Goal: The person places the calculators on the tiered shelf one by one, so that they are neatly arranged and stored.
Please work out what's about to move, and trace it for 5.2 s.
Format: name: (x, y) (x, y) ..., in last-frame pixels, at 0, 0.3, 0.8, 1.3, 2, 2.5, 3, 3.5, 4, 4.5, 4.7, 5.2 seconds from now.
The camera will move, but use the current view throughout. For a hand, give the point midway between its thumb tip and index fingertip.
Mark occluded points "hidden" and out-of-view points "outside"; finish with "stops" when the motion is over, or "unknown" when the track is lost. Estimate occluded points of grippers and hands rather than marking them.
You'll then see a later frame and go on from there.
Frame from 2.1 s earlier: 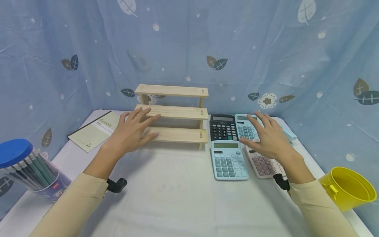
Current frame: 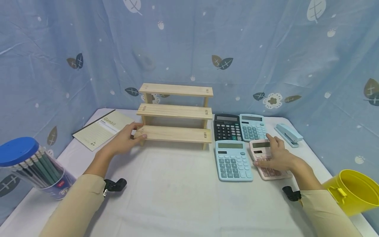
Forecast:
pink calculator: (269, 160) (270, 160) (269, 157) (267, 144) (252, 131) (234, 123) (220, 114) (205, 105) (191, 95) (178, 88) (175, 87) (171, 87)
right hand: (263, 150) (264, 152) (267, 149) (267, 136) (253, 126) (235, 118) (221, 108) (206, 99) (192, 90) (179, 83) (175, 82) (168, 86)

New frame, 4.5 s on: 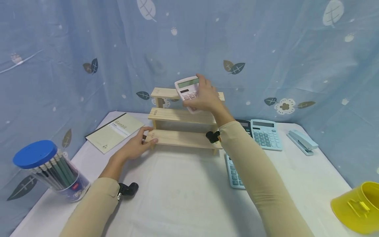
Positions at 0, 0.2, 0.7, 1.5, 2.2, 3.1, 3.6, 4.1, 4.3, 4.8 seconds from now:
pink calculator: (191, 93) (188, 92) (183, 92) (179, 91) (174, 89) stops
right hand: (191, 88) (187, 87) (180, 90) (178, 94) (173, 92) (174, 92) (186, 101) (198, 110) (201, 113) (211, 121)

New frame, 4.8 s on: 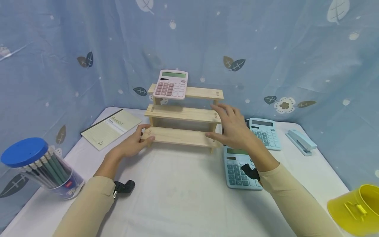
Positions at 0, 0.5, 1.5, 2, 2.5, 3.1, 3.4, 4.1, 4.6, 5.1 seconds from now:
light blue calculator: (242, 168) (242, 168) (242, 168) (242, 168) (247, 168) (248, 168) (247, 163) (250, 141) (250, 121) (240, 106)
right hand: (210, 119) (222, 130) (238, 149) (239, 153) (237, 157) (242, 164) (244, 159) (251, 137) (252, 115) (240, 100)

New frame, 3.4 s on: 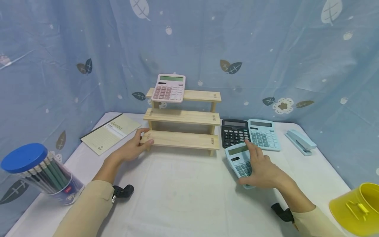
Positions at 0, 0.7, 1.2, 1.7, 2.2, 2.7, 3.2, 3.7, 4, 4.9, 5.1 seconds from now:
light blue calculator: (244, 164) (245, 141) (244, 121) (235, 107) (218, 98) (212, 92) (205, 92) (205, 93) (202, 92) (199, 90) (199, 90)
right hand: (243, 160) (248, 138) (249, 116) (237, 101) (220, 92) (212, 87) (204, 89) (201, 92) (203, 94) (199, 95) (200, 94)

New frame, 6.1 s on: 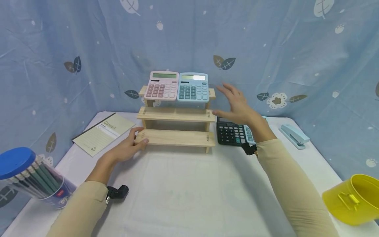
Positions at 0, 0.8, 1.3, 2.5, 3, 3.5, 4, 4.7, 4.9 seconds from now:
light blue calculator: (256, 132) (256, 132) (256, 132) (258, 130) (258, 130) (258, 130) (259, 128) (255, 124) (255, 122)
right hand: (216, 99) (230, 109) (239, 115) (249, 124) (252, 126) (256, 130) (262, 125) (260, 121) (260, 119)

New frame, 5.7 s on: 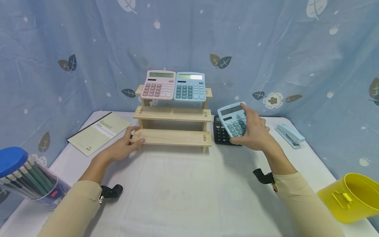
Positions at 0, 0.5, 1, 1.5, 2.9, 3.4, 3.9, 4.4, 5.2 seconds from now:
light blue calculator: (236, 121) (222, 125) (206, 125) (196, 125) (174, 117) (167, 114) (158, 111) stops
right hand: (237, 122) (223, 127) (208, 127) (197, 127) (173, 118) (166, 114) (164, 112) (160, 112) (176, 123)

